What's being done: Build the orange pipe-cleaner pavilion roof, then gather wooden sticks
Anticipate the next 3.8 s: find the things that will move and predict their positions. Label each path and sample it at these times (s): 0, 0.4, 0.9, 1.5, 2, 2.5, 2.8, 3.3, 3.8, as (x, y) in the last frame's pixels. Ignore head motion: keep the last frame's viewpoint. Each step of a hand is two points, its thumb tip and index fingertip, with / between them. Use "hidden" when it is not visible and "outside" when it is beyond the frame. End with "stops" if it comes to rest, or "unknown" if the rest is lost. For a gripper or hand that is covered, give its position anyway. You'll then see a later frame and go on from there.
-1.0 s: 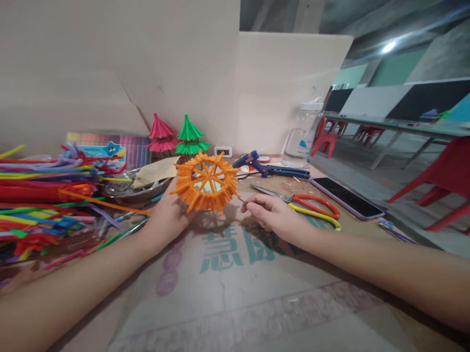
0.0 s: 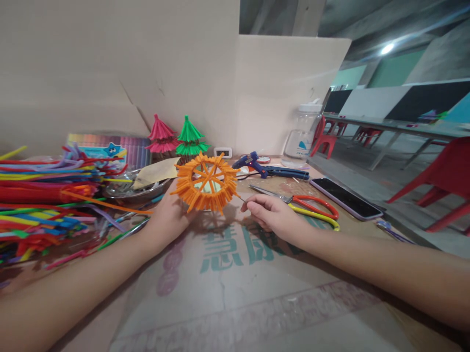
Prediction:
left hand: (202, 203)/(205, 199) (204, 201)/(207, 196) (200, 197)/(197, 199) (205, 205)/(200, 194) (197, 202)/(195, 198) (205, 201)/(206, 191) (204, 206)/(206, 194) (204, 208)/(209, 195) (207, 208)/(207, 200)

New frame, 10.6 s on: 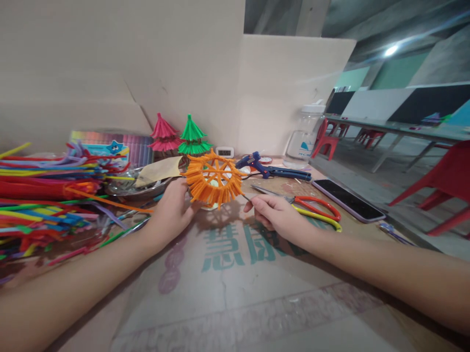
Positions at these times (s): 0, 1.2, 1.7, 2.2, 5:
left hand: (200, 199)/(199, 189) (200, 200)/(199, 189) (200, 200)/(199, 190) (201, 199)/(200, 190) (206, 202)/(209, 190)

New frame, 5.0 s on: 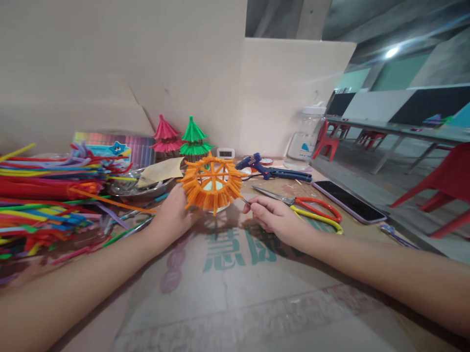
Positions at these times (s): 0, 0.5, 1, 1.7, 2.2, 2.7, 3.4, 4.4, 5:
left hand: (208, 203)/(211, 191) (205, 203)/(208, 196) (201, 202)/(206, 200) stops

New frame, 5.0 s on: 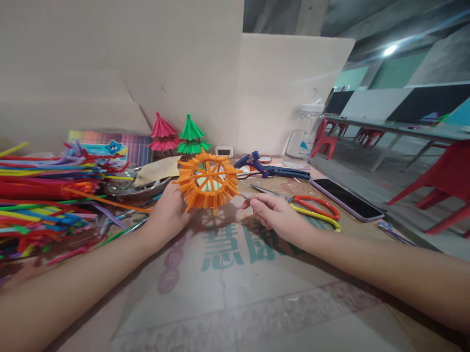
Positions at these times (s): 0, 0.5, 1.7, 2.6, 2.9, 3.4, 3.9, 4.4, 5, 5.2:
left hand: (200, 200)/(204, 198) (199, 200)/(203, 199) (201, 198)/(202, 192) (200, 197)/(196, 190) stops

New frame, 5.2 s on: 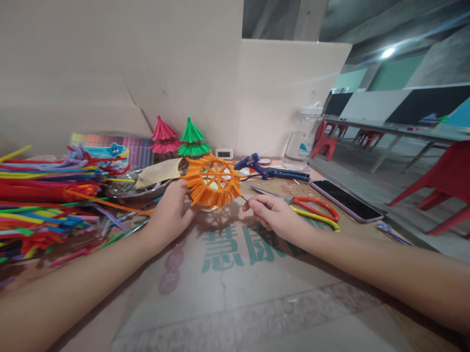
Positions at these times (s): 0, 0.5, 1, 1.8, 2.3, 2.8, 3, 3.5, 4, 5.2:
left hand: (200, 201)/(199, 192) (200, 201)/(199, 191) (200, 201)/(198, 194) (209, 202)/(200, 191) (204, 203)/(203, 193) (210, 200)/(212, 189) (206, 201)/(209, 193) (202, 200)/(207, 193) (202, 201)/(206, 194) (203, 200)/(202, 201)

